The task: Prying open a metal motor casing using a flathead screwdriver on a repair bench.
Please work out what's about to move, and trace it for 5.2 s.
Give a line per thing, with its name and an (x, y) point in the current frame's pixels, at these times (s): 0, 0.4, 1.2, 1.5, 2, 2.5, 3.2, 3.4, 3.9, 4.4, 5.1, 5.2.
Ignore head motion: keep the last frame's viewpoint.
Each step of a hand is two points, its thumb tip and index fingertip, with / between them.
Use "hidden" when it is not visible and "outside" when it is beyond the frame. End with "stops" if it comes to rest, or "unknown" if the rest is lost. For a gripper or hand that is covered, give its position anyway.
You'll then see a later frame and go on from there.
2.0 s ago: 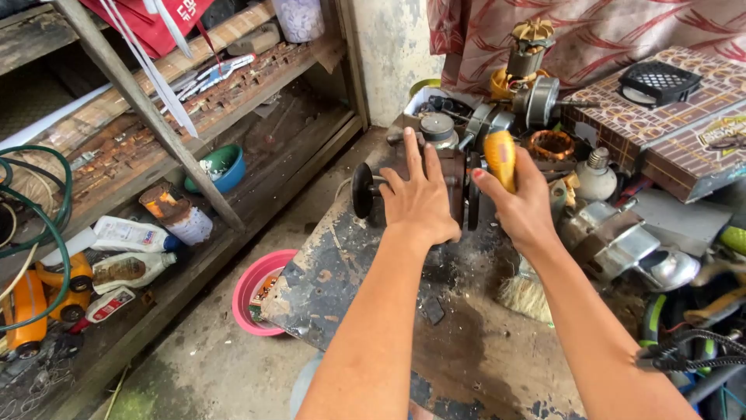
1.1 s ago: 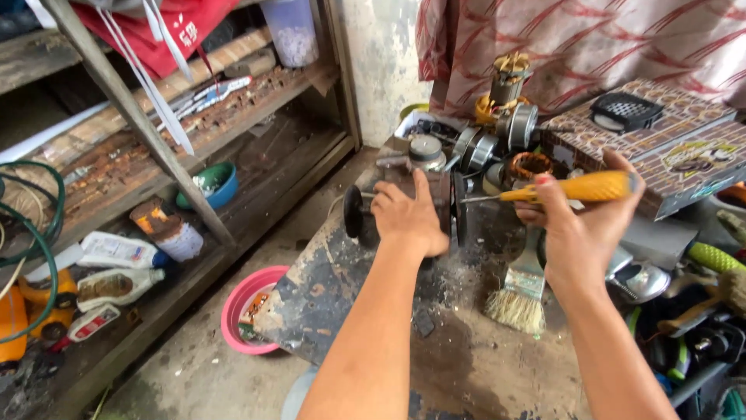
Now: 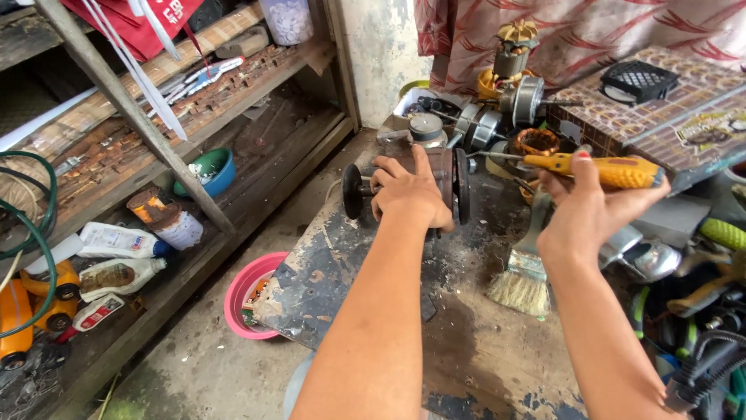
yellow-handled screwdriver: (571, 166) (560, 181) (552, 181) (559, 181) (557, 175) (571, 174) (574, 172) (560, 177) (565, 184) (559, 191) (550, 189) (558, 188)
right hand: (570, 158)/(626, 163) (569, 170)/(614, 174) (567, 172)/(601, 178) (577, 173)/(612, 180) (572, 168)/(602, 169) (591, 164)/(623, 171) (598, 165)/(651, 165) (584, 170)/(638, 167) (584, 176)/(633, 180) (575, 185)/(622, 186) (566, 182)/(620, 178) (575, 182)/(624, 177)

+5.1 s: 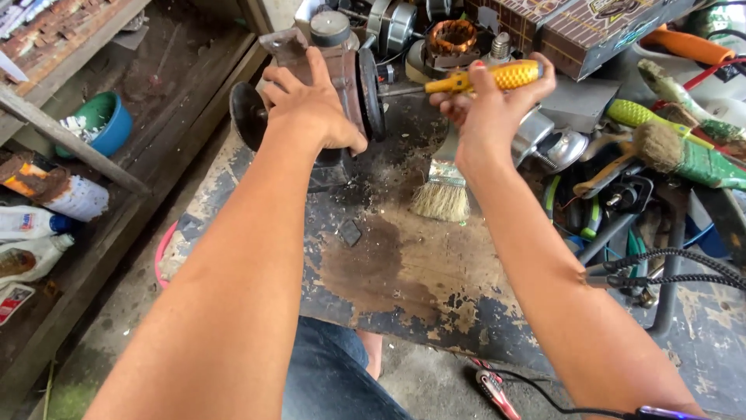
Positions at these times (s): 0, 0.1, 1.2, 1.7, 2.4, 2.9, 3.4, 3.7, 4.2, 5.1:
yellow-handled screwdriver: (464, 83) (471, 80) (473, 78) (479, 70) (479, 71) (464, 81) (469, 80) (482, 76) (423, 130) (425, 141)
left hand: (361, 152)/(309, 48) (361, 153)/(308, 49) (360, 152)/(309, 49) (359, 152)/(309, 55) (361, 152)/(308, 56) (361, 153)/(308, 58) (361, 151)/(309, 58) (360, 153)/(308, 52) (362, 156)/(307, 61) (363, 154)/(309, 63)
right hand: (477, 71)/(532, 61) (486, 69)/(535, 58) (485, 68)/(534, 58) (502, 56)/(557, 53) (496, 59)/(556, 54) (488, 66)/(543, 56) (488, 66)/(546, 53) (497, 62)/(554, 57) (366, 28)/(385, 35) (367, 60)/(378, 72)

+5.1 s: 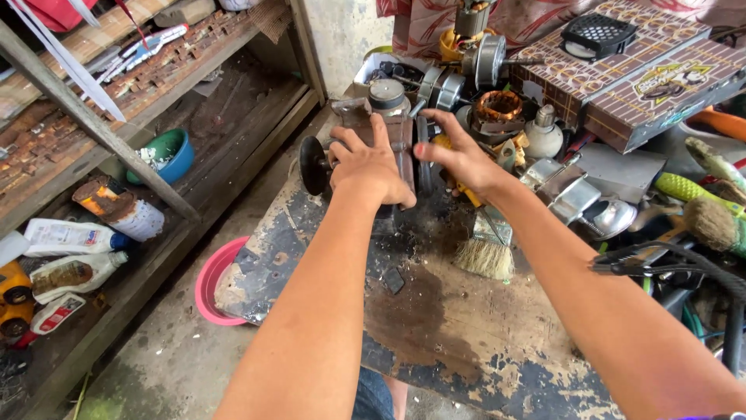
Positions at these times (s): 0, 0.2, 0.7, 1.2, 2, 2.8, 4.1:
right hand: (420, 119)/(426, 127) (420, 122)/(426, 126) (416, 135)/(426, 115) (425, 119)/(429, 121) (419, 128)/(427, 116) (417, 130)/(426, 121) (425, 124)/(428, 123)

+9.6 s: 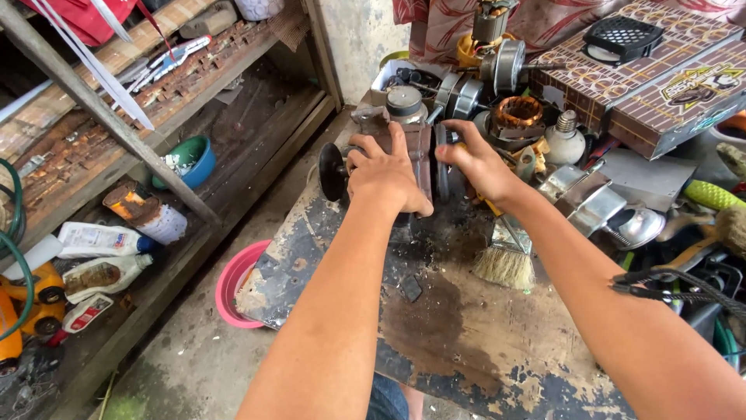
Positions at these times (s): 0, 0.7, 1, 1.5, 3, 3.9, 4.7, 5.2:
yellow-handled screwdriver: (490, 203) (488, 197) (488, 193) (485, 194) (486, 194) (479, 195) (473, 185) (485, 238)
right hand: (436, 142)/(445, 123) (428, 149)/(437, 124) (435, 132)/(441, 135) (437, 131)/(442, 136) (439, 132)/(445, 131) (442, 129)/(447, 134) (430, 148)/(431, 119) (437, 163)/(430, 134)

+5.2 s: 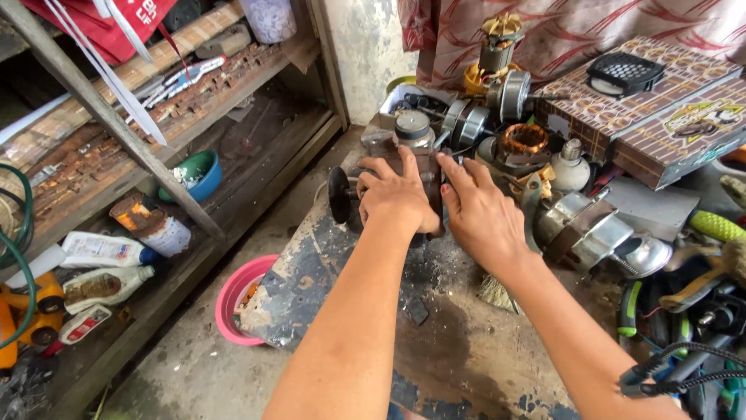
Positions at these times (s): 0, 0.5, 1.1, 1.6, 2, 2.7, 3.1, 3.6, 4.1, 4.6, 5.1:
yellow-handled screwdriver: (495, 262) (493, 290) (496, 286) (494, 293) (490, 295) (485, 290) (491, 298) (489, 286) (489, 283) (520, 337) (528, 346)
left hand: (432, 230)/(399, 152) (429, 227)/(399, 151) (424, 226)/(400, 153) (422, 224)/(400, 152) (420, 222)/(401, 150) (420, 226)/(400, 153) (421, 226)/(400, 154) (423, 224)/(400, 153) (426, 225)/(399, 152) (429, 227)/(400, 153) (447, 240)/(402, 156)
right hand: (449, 187)/(442, 158) (447, 186)/(444, 157) (447, 176)/(446, 153) (448, 185)/(446, 158) (447, 181)/(445, 156) (448, 180)/(446, 155) (448, 183)/(444, 160) (447, 172)/(445, 152) (448, 175)/(443, 156) (446, 215)/(448, 222) (488, 276)/(486, 251)

